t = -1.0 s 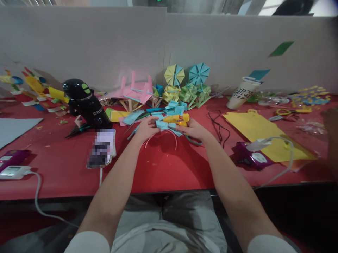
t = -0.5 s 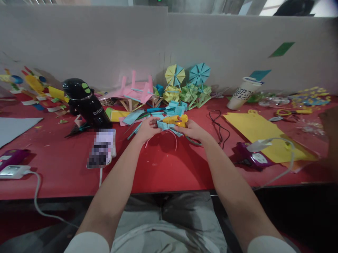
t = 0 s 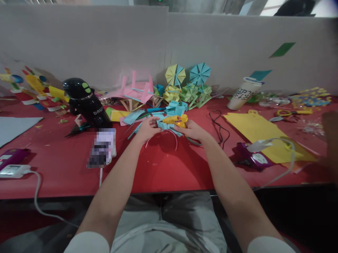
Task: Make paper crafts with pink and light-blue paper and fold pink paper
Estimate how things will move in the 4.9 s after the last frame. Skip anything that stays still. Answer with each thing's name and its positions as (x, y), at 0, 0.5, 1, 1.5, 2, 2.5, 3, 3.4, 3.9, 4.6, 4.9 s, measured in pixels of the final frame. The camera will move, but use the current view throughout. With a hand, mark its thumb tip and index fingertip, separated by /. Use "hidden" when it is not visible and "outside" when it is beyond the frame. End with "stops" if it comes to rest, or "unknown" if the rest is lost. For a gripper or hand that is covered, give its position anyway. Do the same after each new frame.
yellow hot glue gun: (177, 120) (177, 122) (177, 122) (182, 126) (177, 140) stops
light-blue folded paper assembly: (163, 125) (161, 123) (160, 122) (152, 118) (154, 119) (158, 119) (160, 121) (161, 121) (162, 122) (165, 122) (165, 123)
small light-blue folded paper piece: hidden hidden hidden hidden hidden hidden (180, 112) (179, 117) (178, 121) (173, 120) (170, 121)
left hand: (161, 129)/(160, 120) (161, 130)/(159, 119) (161, 130)/(158, 119) (153, 123)/(148, 115) (155, 124)/(150, 116) (158, 126)/(153, 117) (160, 129)/(157, 118) (161, 129)/(158, 118) (162, 129)/(159, 118) (165, 130)/(164, 119) (166, 130)/(164, 118)
right hand: (173, 128)/(173, 127) (173, 130)/(174, 130) (173, 131)/(172, 129) (181, 137)/(178, 132) (179, 152)/(176, 148) (184, 114)/(186, 113) (181, 109)/(186, 110) (179, 117)/(183, 114) (178, 122)/(180, 116) (169, 123)/(170, 116) (166, 123)/(166, 117)

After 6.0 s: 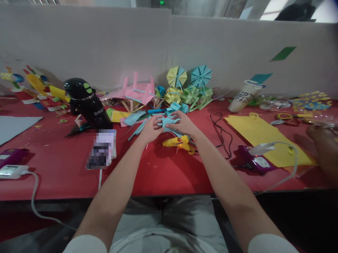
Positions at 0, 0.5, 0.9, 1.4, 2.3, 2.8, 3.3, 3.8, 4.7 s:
yellow hot glue gun: (179, 143) (179, 143) (179, 143) (179, 143) (182, 119) (180, 121) (179, 122) (179, 129) (178, 143)
light-blue folded paper assembly: (167, 123) (167, 126) (167, 127) (165, 125) (163, 126) (164, 127) (164, 127) (163, 123) (159, 122)
left hand: (165, 130)/(164, 118) (166, 130)/(164, 119) (165, 129)/(167, 122) (161, 129)/(162, 120) (160, 129)/(160, 120) (162, 130)/(162, 121) (162, 130)/(162, 121) (161, 130)/(160, 120) (158, 128)/(156, 119)
right hand: (165, 126)/(170, 117) (165, 124)/(167, 122) (165, 122)/(165, 121) (194, 135)/(186, 130) (178, 128)/(178, 128) (175, 128)/(175, 128) (175, 128)/(174, 128) unknown

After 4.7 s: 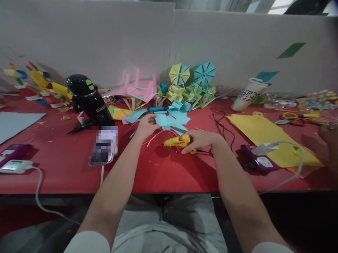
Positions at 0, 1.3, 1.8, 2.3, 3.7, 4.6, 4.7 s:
light-blue folded paper assembly: (161, 120) (165, 124) (166, 123) (165, 123) (165, 123) (169, 124) (169, 124)
small light-blue folded paper piece: hidden hidden (187, 110) (183, 117) (177, 120) (178, 122) (178, 122)
left hand: (159, 125)/(158, 117) (163, 129)/(163, 120) (163, 129)/(163, 120) (163, 129)/(163, 120) (163, 129)/(163, 119) (166, 130)/(167, 120) (167, 130)/(168, 120)
right hand: (182, 154)/(181, 149) (173, 106)/(171, 107) (185, 110)/(187, 111) (183, 117)/(185, 113) (178, 120)/(179, 119) (176, 124)/(178, 115) (175, 124)/(178, 117)

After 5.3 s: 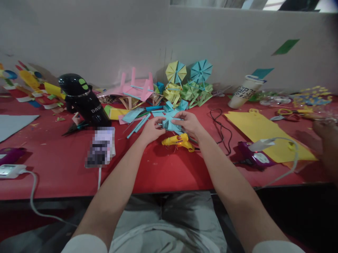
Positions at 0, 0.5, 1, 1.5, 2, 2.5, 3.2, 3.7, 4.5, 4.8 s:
right hand: (171, 121)/(176, 118) (169, 122)/(174, 119) (168, 122)/(172, 119) (172, 121)/(172, 120) (172, 122)/(172, 120) (171, 122)/(172, 121) (170, 122)/(171, 121) (167, 122)/(167, 122) (168, 122)/(164, 121) (169, 122)/(164, 121)

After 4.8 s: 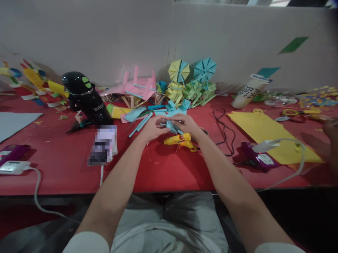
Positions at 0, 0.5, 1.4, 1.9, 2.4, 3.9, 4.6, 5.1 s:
yellow hot glue gun: (181, 140) (181, 140) (188, 117) (184, 116) (184, 115) (185, 118) (183, 136) (183, 136)
light-blue folded paper assembly: (170, 124) (169, 123) (166, 121) (167, 122) (167, 122) (166, 120) stops
left hand: (170, 130)/(170, 121) (168, 129)/(166, 120) (164, 127)/(162, 117) (165, 127)/(164, 117) (165, 127)/(164, 117) (165, 126)/(163, 117) (162, 124)/(158, 117) (163, 126)/(161, 117)
right hand: (171, 121)/(166, 121) (181, 118)/(176, 117) (186, 128)/(182, 124) (183, 125)/(183, 124) (182, 125)/(185, 125) (183, 127)/(182, 124) (190, 146)/(182, 138) (171, 107)/(175, 106)

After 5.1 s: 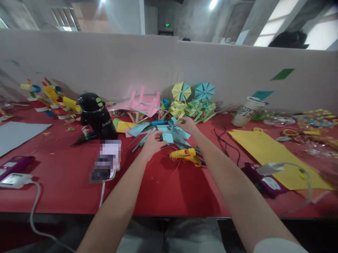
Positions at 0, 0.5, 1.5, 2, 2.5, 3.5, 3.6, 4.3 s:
small light-blue folded paper piece: hidden hidden (189, 133) (187, 134) (184, 134) (178, 137) stops
left hand: (167, 143)/(165, 134) (168, 143)/(166, 134) (170, 143)/(168, 134) (170, 143)/(168, 133) (171, 143)/(169, 134) (172, 145)/(171, 134) stops
right hand: (175, 124)/(178, 123) (173, 124)/(176, 126) (186, 133)/(188, 128) (187, 132)/(190, 128) (185, 132)/(189, 129) (173, 138)/(178, 133) stops

